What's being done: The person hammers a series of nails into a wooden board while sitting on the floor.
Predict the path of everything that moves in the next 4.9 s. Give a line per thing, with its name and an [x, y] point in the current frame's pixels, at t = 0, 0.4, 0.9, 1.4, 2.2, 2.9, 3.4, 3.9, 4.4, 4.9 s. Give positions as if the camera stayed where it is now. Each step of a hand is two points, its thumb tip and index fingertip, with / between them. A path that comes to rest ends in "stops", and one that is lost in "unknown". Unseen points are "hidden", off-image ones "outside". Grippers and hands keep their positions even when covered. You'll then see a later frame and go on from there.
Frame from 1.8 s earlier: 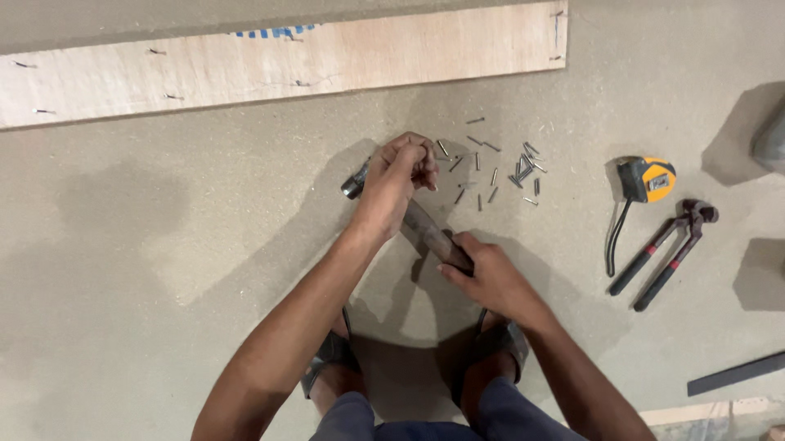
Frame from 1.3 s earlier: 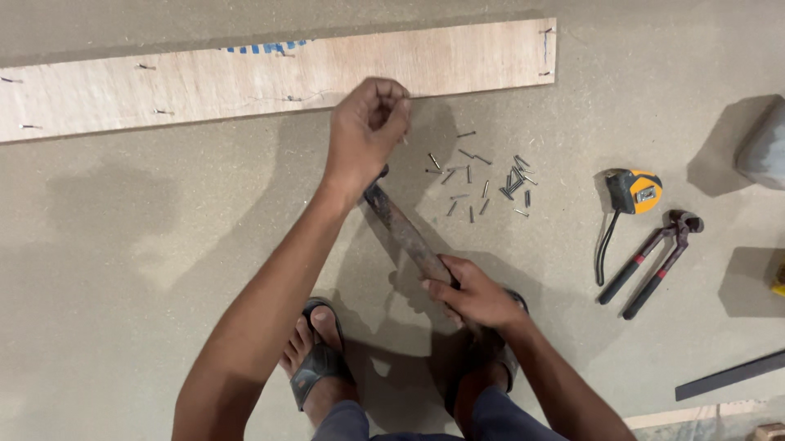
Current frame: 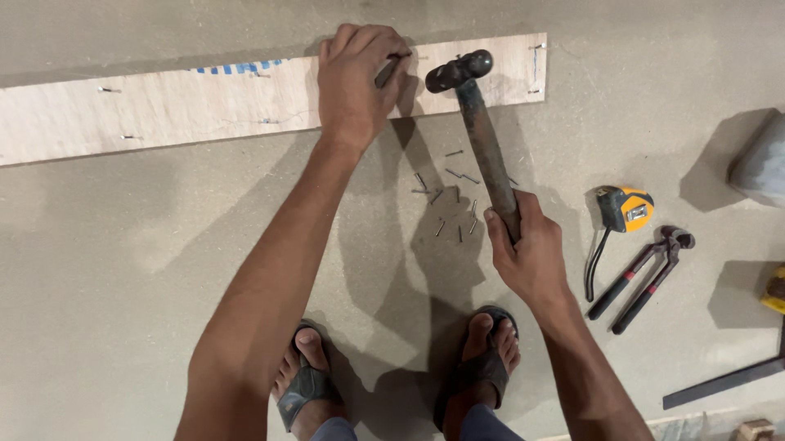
ball-peen hammer: [486, 149] [495, 122] [551, 99] [623, 106] [458, 108] [442, 127] [528, 155] [536, 141] [554, 145] [547, 139]
small steel nail: [407, 55] [401, 57] [399, 59] [400, 70] stops
small steel nail: hidden hidden hidden hidden hidden hidden hidden hidden [436, 159] [408, 120]
left hand: [404, 62]/[400, 53] [400, 65]/[398, 56] [389, 69]/[394, 55] [358, 81]/[369, 24] [359, 69]/[368, 8] [351, 71]/[353, 20] [345, 70]/[352, 44] [444, 193]/[448, 186] [431, 167]/[441, 160] [409, 124]/[411, 115]
right hand: [491, 213]/[506, 199] [495, 198]/[521, 179] [513, 191]/[538, 176] [526, 198]/[536, 190] [465, 173]/[481, 167] [442, 189]/[458, 175] [507, 201]/[510, 205] [522, 175]/[524, 182] [536, 181]/[542, 189] [529, 180]/[534, 188]

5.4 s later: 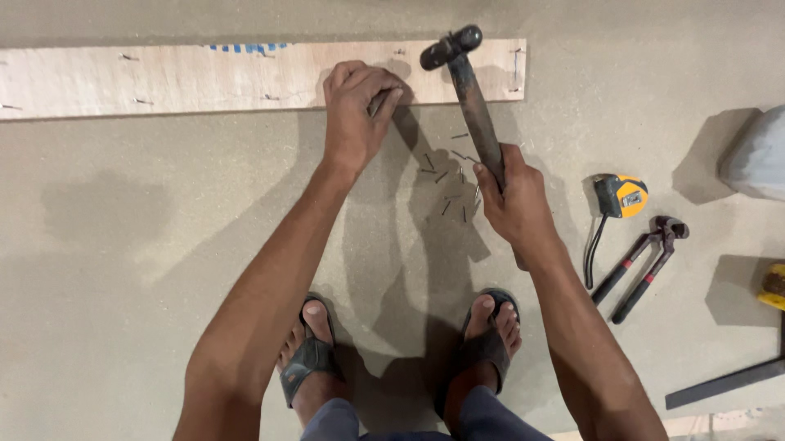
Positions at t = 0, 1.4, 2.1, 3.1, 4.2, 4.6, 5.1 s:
ball-peen hammer: [481, 129] [493, 127] [454, 125] [454, 138] [508, 130] [463, 132] [601, 145]
left hand: [400, 95]/[397, 88] [368, 124]/[374, 98] [359, 152]/[363, 123] [356, 147]/[360, 128] [373, 206]/[375, 167] [376, 200]/[380, 164] [265, 122]/[220, 34]
right hand: [479, 165]/[490, 154] [480, 176]/[499, 156] [459, 178]/[474, 163] [458, 171]/[477, 157] [474, 180]/[498, 163] [459, 176]/[475, 163] [578, 190]/[605, 173]

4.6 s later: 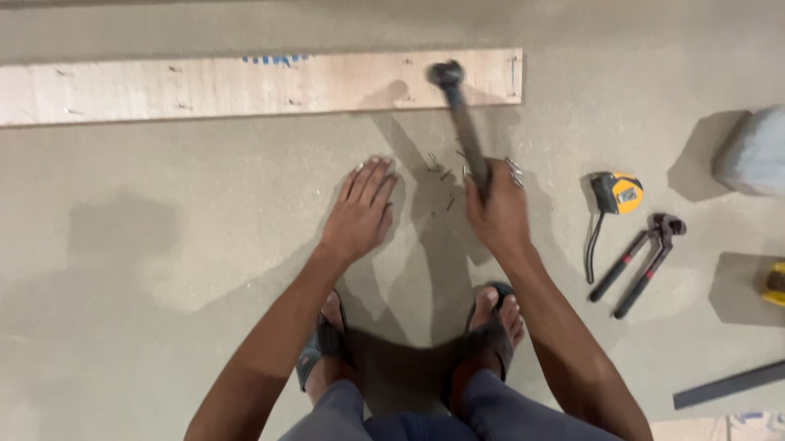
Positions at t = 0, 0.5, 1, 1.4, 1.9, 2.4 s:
ball-peen hammer: [466, 135] [596, 147] [659, 109] [553, 121] [610, 167] [629, 192]
long plywood board: [255, 86] [255, 86] [265, 84] [264, 89] [280, 83] [344, 148]
left hand: [389, 201]/[392, 168] [290, 132]/[255, 56] [283, 124]/[264, 55] [281, 127]/[265, 58] [295, 131]/[279, 50] [418, 133]/[380, 121]
right hand: [464, 176]/[478, 164] [577, 190]/[602, 173] [599, 175]/[655, 141] [538, 162]/[570, 115] [593, 212]/[628, 184] [632, 232]/[673, 214]

